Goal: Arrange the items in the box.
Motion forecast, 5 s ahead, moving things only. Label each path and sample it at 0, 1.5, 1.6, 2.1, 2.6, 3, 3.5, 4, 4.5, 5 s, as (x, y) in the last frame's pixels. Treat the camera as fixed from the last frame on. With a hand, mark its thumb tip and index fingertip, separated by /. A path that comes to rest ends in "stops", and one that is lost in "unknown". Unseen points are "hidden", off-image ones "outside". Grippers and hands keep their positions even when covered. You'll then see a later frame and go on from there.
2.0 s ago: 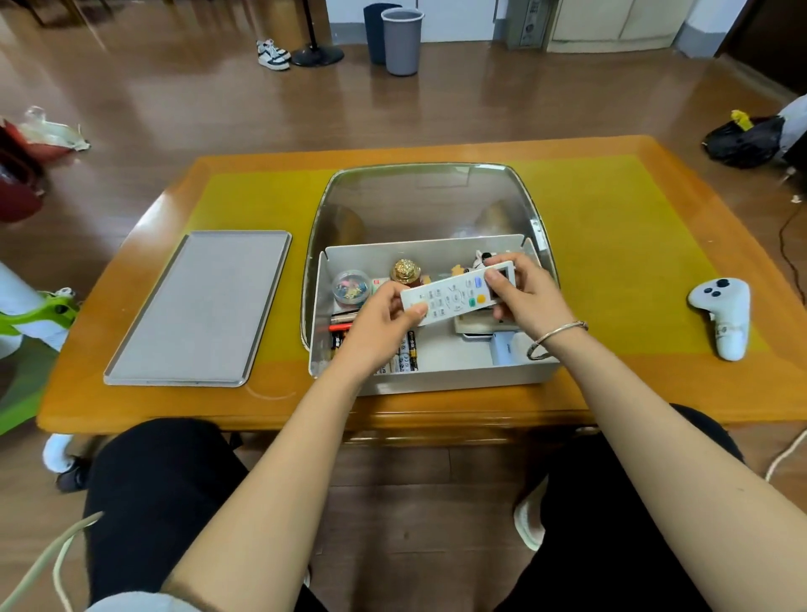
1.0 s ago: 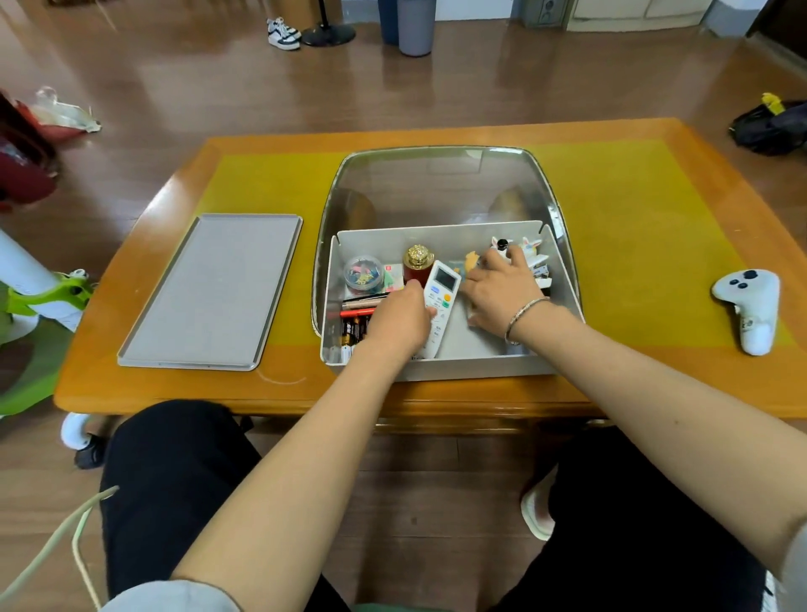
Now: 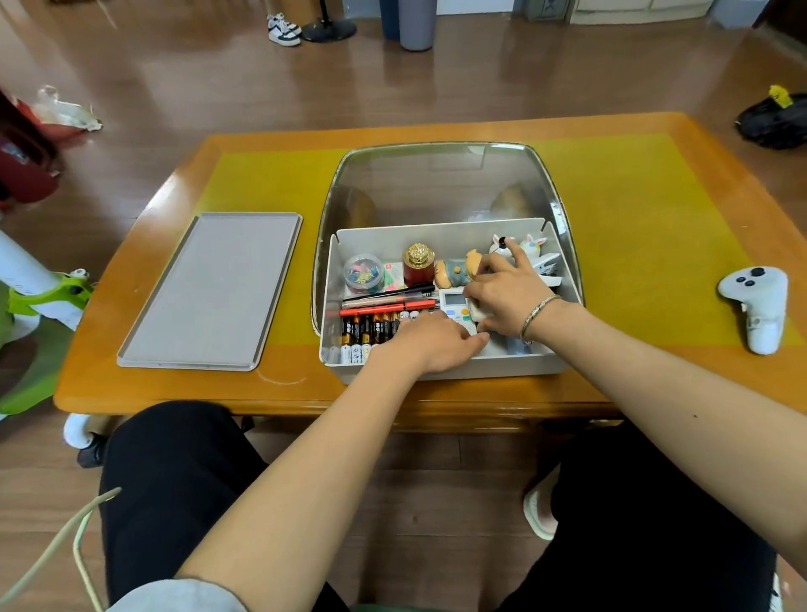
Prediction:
white remote control: (455, 312) (475, 338) (469, 332) (469, 332) (469, 332) (469, 332) (469, 332) (469, 332) (460, 321) (455, 321)
beige remote with display: (479, 308) (504, 309) (502, 311) (503, 307) (478, 273) (457, 263) (457, 278) (424, 277) (400, 315) (392, 314)
gray and black stapler: hidden (525, 290) (526, 290) (530, 284) (518, 295) (494, 318) stops
left hand: (484, 332)/(464, 344) (493, 318)/(470, 323) (484, 317)/(472, 301) (496, 315)/(480, 288) (452, 269)/(454, 261) (418, 260)/(429, 271) (424, 279)/(429, 296) (420, 276)/(424, 275) (396, 292)/(384, 319) (388, 293)/(376, 322)
right hand: (477, 318)/(470, 298) (535, 296)/(539, 257) (533, 295)/(537, 255) (532, 299)/(538, 257) (535, 300)/(536, 261) (502, 261)/(507, 234) (492, 252)/(484, 247) (443, 310)/(441, 299) (447, 337)/(482, 325) (434, 339)/(485, 325)

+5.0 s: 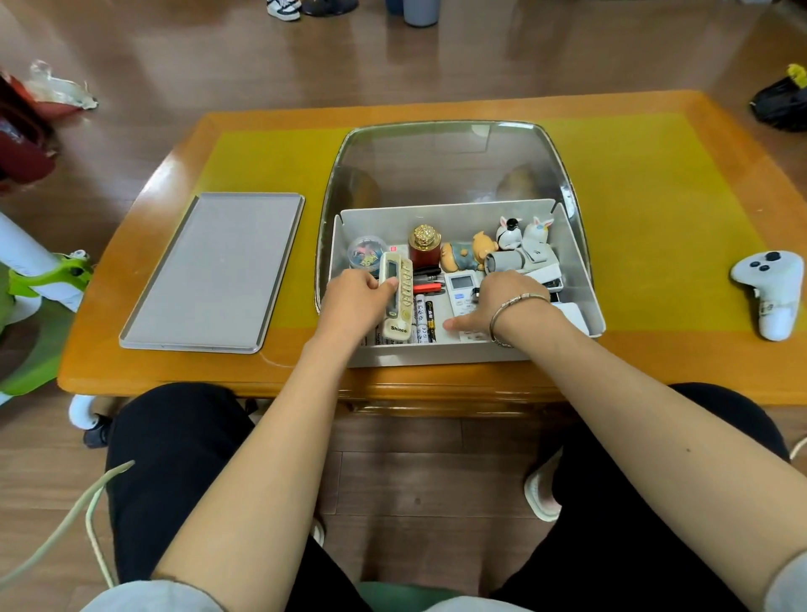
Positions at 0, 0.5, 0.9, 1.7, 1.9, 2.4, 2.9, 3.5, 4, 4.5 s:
beige remote with display: (397, 297) (417, 303) (440, 306) stops
bunch of red and black pens: (426, 283) (426, 283) (426, 283) (412, 282) (410, 281) (406, 270) (401, 271) stops
left hand: (393, 276)/(381, 305) (414, 284)/(398, 315) (442, 294)/(421, 315) (402, 292)/(394, 278) (392, 289)/(388, 278) (379, 264)/(381, 250) (366, 273)/(376, 256) (380, 273)/(381, 259) (433, 304)/(416, 301) (435, 312)/(423, 291)
right hand: (440, 323)/(491, 308) (451, 337)/(470, 310) (464, 336)/(466, 298) (441, 290)/(453, 272) (422, 303)/(444, 275) (425, 308)/(443, 277) (466, 302)/(473, 302) (481, 322)/(484, 317) (473, 328)/(474, 316) (510, 286)/(505, 278)

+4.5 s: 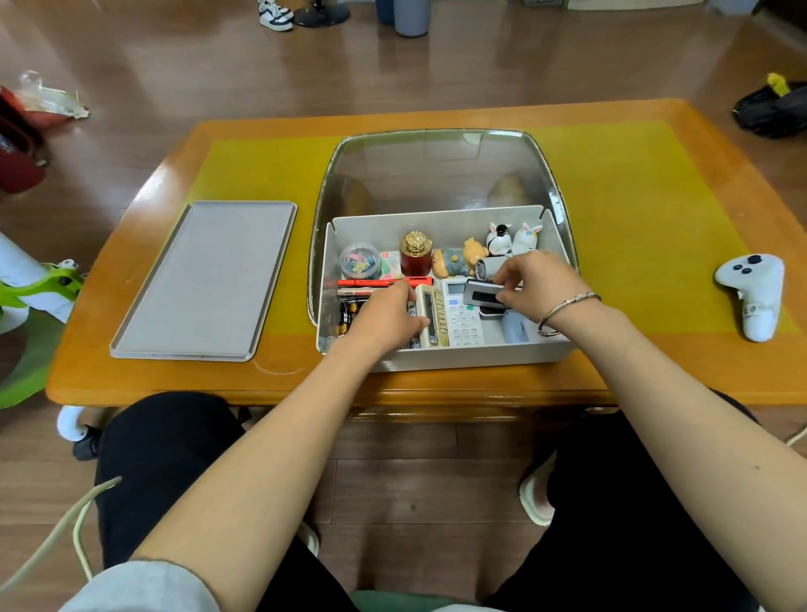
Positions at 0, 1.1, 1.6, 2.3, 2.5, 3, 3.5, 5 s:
gray and black stapler: (492, 295) (474, 263) (381, 263) (384, 261) stops
small blue and white stapler: hidden hidden (530, 284) (495, 275) (495, 276) (500, 288) (498, 317) (499, 332)
left hand: (427, 318)/(415, 297) (467, 292)/(458, 273) (383, 285)/(373, 277) stops
right hand: (501, 291)/(495, 282) (485, 267)/(487, 242) (546, 281)/(534, 272) (503, 255)/(489, 260) (489, 275)/(487, 267) (492, 284)/(497, 270) (481, 308)/(497, 305) (511, 309)/(514, 310)

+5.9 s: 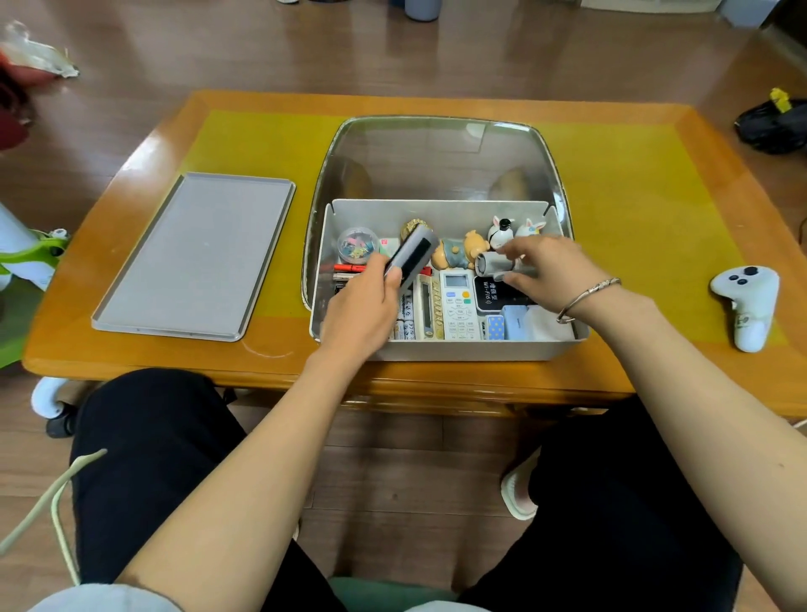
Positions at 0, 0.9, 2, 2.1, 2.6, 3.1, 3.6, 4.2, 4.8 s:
gray and black stapler: (410, 257) (522, 272) (514, 286) (515, 286) (517, 288) (521, 289) (525, 285) (535, 270) (533, 282)
left hand: (397, 266)/(390, 267) (522, 359)/(498, 313) (532, 351)/(503, 305) (529, 347)/(494, 301) (534, 329)/(486, 318) (517, 300)/(486, 323) (496, 307)/(475, 278) (489, 265)/(487, 246) (492, 286)/(491, 256)
right hand: (505, 272)/(500, 247) (537, 270)/(531, 253) (536, 288)/(526, 277) (539, 290)/(526, 280) (544, 287)/(528, 282) (550, 280)/(531, 278) (552, 271)/(535, 266) (565, 268)/(551, 254) (560, 278)/(548, 265)

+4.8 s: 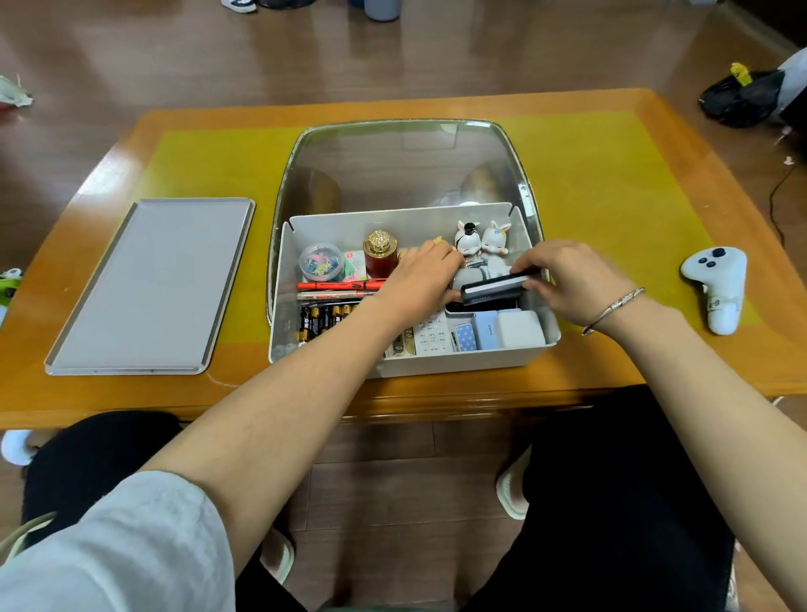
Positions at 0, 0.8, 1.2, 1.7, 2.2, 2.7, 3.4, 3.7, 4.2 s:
gray and black stapler: (498, 286) (492, 284) (486, 301) (486, 300) (481, 304) (467, 309) (444, 332) stops
left hand: (461, 291)/(457, 260) (463, 296)/(460, 258) (456, 291)/(460, 251) (453, 306)/(448, 290) (442, 298)/(445, 289) (449, 342)/(441, 295) (444, 321)/(447, 282) (321, 251)/(314, 222) (215, 322)/(214, 300)
right hand: (526, 280)/(513, 266) (522, 275)/(509, 264) (510, 288)/(495, 282) (514, 287)/(494, 285) (513, 290)/(487, 292) (504, 293)/(464, 290) (452, 328)/(452, 310) (457, 324)/(456, 317) (410, 317)/(422, 298)

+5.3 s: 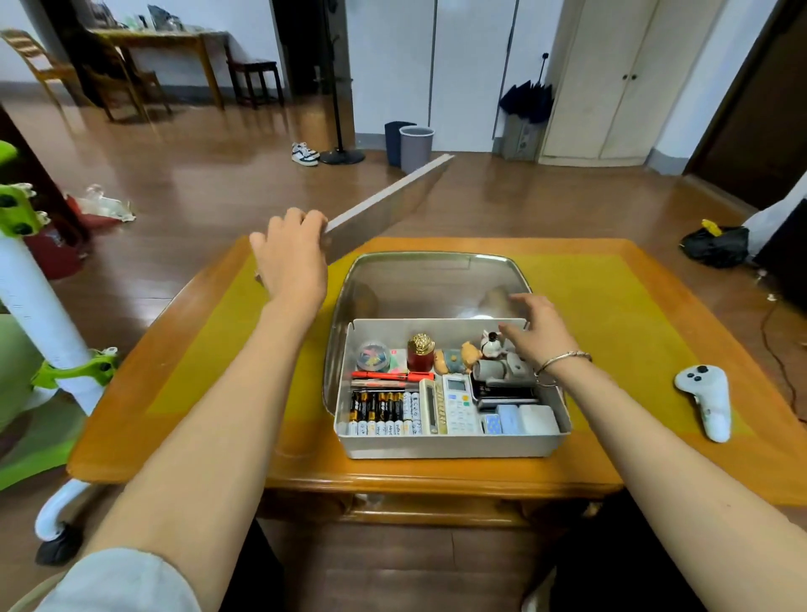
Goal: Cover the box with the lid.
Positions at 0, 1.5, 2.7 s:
flat gray box lid: (366, 217) (446, 372) (451, 351)
gray storage box: (448, 389) (448, 397) (451, 372)
left hand: (307, 233)/(318, 228) (351, 363)/(331, 359) (371, 340)/(361, 327)
right hand: (500, 324)/(507, 298) (542, 365)/(551, 369) (535, 351)/(543, 342)

